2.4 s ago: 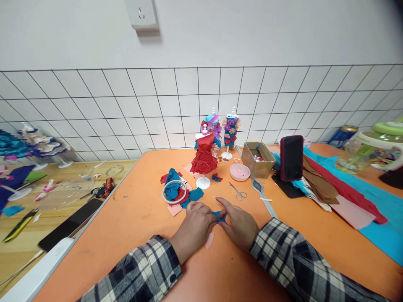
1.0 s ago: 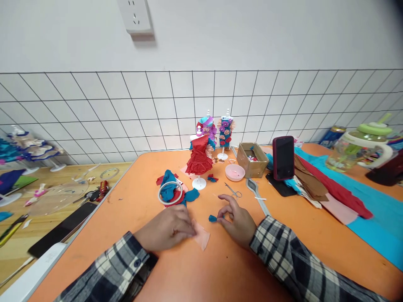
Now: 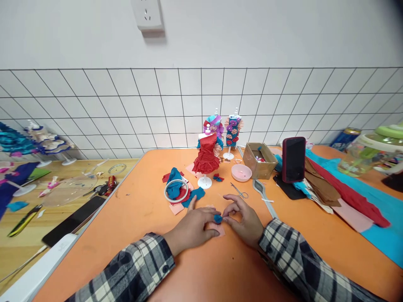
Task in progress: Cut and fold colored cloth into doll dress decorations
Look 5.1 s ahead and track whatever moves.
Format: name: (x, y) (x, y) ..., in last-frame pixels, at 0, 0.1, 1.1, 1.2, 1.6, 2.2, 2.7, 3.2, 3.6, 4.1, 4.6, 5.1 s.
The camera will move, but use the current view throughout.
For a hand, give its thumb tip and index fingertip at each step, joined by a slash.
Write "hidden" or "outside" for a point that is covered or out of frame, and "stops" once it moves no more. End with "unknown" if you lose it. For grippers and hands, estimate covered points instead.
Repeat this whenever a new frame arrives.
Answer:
small teal cloth piece: (218, 219) (217, 222) (215, 239) (215, 239) (217, 237) (218, 239) (218, 238) (218, 237) (218, 236) (217, 235) hidden hidden
small pink cloth piece: (217, 229) (216, 230) (212, 218) (213, 218) (214, 219) (213, 217) (212, 220) (216, 225) (217, 220) stops
left hand: (220, 234)/(223, 227) (222, 247)/(224, 223) (220, 241)/(219, 241) (217, 238)/(219, 241) (215, 238)/(216, 239) (218, 239)/(219, 242) (218, 236)/(221, 240) (220, 233)/(220, 236) (217, 235)/(216, 239) (218, 234)/(217, 237) stops
right hand: (226, 217)/(224, 199) (225, 222)/(221, 204) (224, 236)/(214, 217) (224, 237)/(214, 219) (225, 236)/(217, 220) (225, 239)/(216, 224) (225, 236)/(217, 217) (224, 235)/(217, 223) (225, 237)/(219, 222) (225, 234)/(219, 220) (225, 233)/(218, 220) (225, 234)/(216, 214)

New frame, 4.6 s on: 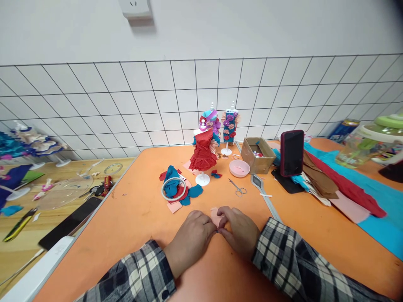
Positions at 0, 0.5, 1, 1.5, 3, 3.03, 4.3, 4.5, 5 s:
small teal cloth piece: hidden hidden hidden hidden hidden hidden hidden (217, 222) (209, 207)
small pink cloth piece: (216, 217) (216, 218) (216, 218) (216, 220) (216, 223) (216, 225) (216, 225) (212, 224) (206, 212)
left hand: (217, 231)/(216, 235) (218, 231)/(218, 234) (216, 228)/(217, 230) (216, 227)/(217, 233) (218, 227)/(218, 229) (217, 227)/(218, 229) (214, 231)/(219, 233) (209, 223)/(213, 224) (203, 212)/(206, 213)
right hand: (223, 230)/(216, 217) (223, 230)/(215, 211) (223, 230)/(215, 215) (223, 229)/(215, 214) (222, 227)/(216, 215) (222, 227)/(216, 216) (222, 228)/(215, 220) (221, 229)/(219, 210) (204, 213)/(207, 217)

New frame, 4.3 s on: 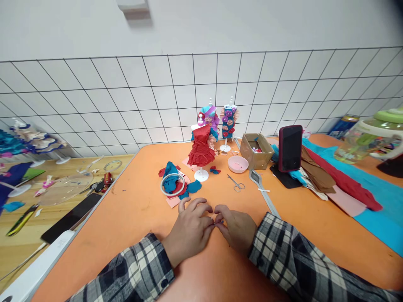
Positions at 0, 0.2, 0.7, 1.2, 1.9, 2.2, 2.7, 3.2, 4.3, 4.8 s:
small teal cloth piece: hidden (214, 216) (206, 201) (208, 204) (209, 208) (205, 204) (211, 222) (216, 224) (210, 205) (210, 207)
small pink cloth piece: (213, 219) (209, 218) (203, 206) (204, 209) (205, 212) (203, 209) (210, 216) (214, 218) (206, 212) (205, 215)
left hand: (212, 224)/(217, 226) (206, 216)/(210, 218) (201, 206)/(204, 207) (204, 210)/(206, 212) (204, 211)/(206, 215) (202, 205)/(204, 209) (202, 218)/(207, 219) (206, 220)/(211, 221) (208, 208)/(208, 215) (206, 211)/(209, 217)
right hand: (219, 222)/(213, 214) (219, 222)/(216, 205) (202, 207)/(205, 211) (204, 207)/(206, 212) (204, 212)/(205, 216) (206, 213)/(206, 210) (211, 214)/(208, 203) (216, 210)/(208, 204) (209, 209)/(212, 203) (207, 215)/(204, 211)

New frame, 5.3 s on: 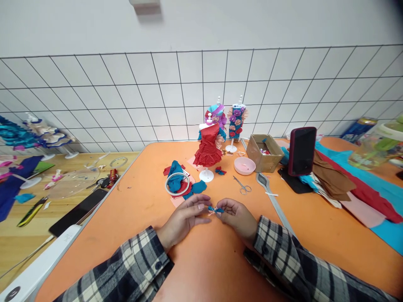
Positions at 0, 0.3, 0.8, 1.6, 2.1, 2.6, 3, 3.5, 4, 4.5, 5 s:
small teal cloth piece: (217, 210) (218, 208) (215, 207) (216, 221) (209, 214) (210, 215) (209, 226) (209, 221) (215, 224) (211, 212) (213, 213)
small pink cloth piece: (213, 212) (215, 213) (215, 213) (216, 218) (211, 212) (211, 212) (212, 218) (213, 220) (216, 220) (214, 212) (215, 215)
left hand: (207, 208)/(210, 202) (214, 216)/(213, 211) (214, 217)/(215, 219) (217, 222)/(216, 223) (208, 213)/(210, 214) (209, 215)/(211, 215) (213, 220)/(212, 219) (214, 223)/(215, 222) (215, 223)/(218, 213) (216, 216)/(211, 203) (213, 217)/(211, 199)
right hand: (214, 213)/(216, 211) (215, 212)/(216, 210) (214, 216)/(215, 213) (211, 224)/(218, 217) (218, 215)/(217, 209) (221, 221)/(213, 218) (217, 216)/(214, 217) (220, 222)/(217, 222) (218, 219)/(218, 222) (217, 211)/(216, 211) (217, 217)/(217, 218)

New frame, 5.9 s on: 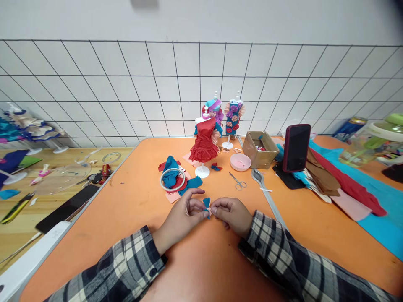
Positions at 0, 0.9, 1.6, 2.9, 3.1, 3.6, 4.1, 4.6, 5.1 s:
small teal cloth piece: (207, 205) (209, 208) (208, 206) (209, 203) (207, 204) (203, 203) (204, 210) (205, 196) (209, 191)
small pink cloth piece: (210, 211) (212, 216) (209, 213) (210, 210) (209, 212) (210, 206) (206, 214) (203, 198) (210, 193)
left hand: (210, 212)/(204, 194) (212, 218)/(208, 193) (210, 213)/(207, 213) (210, 209)/(209, 198) (212, 211)/(208, 211) (209, 209)/(209, 210) (210, 215)/(213, 208) (206, 197)/(208, 199) (211, 194)/(210, 195)
right hand: (209, 210)/(211, 213) (212, 209)/(210, 203) (209, 212)/(209, 208) (210, 209)/(213, 208) (210, 208)/(211, 204) (213, 209)/(207, 204) (210, 214)/(205, 204) (238, 186)/(238, 185) (241, 188)/(239, 189)

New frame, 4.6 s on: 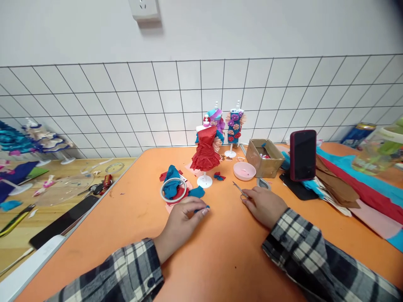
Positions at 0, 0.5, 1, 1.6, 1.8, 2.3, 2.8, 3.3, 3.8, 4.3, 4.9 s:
small teal cloth piece: (207, 207) (212, 202) (211, 202) (219, 215) (217, 212) (218, 218) (215, 204) (215, 203) (227, 221) (221, 205) (225, 215)
small pink cloth piece: (205, 211) (213, 204) (213, 206) (220, 218) (217, 216) (218, 220) (212, 205) (211, 204) (225, 224) (224, 210) (225, 218)
small metal scissors: (242, 191) (240, 198) (227, 219) (228, 229) (229, 227) (229, 229) (235, 205) (239, 202) (237, 198) stops
left hand: (209, 209)/(211, 212) (214, 205)/(213, 207) (215, 206)/(213, 209) (221, 219)/(219, 221) (219, 218)/(218, 222) (221, 222)/(218, 231) (213, 206)/(217, 206) (217, 214)/(219, 207) (223, 227)/(221, 195) (226, 217)/(224, 204) (225, 219)/(228, 216)
right hand: (244, 197)/(243, 196) (247, 199)/(245, 200) (223, 232)/(227, 222) (225, 247)/(228, 234) (226, 241)/(229, 234) (226, 245)/(228, 236) (233, 213)/(237, 207) (235, 208)/(232, 195) (224, 226)/(220, 215) (227, 211)/(226, 209) (226, 221)/(220, 209)

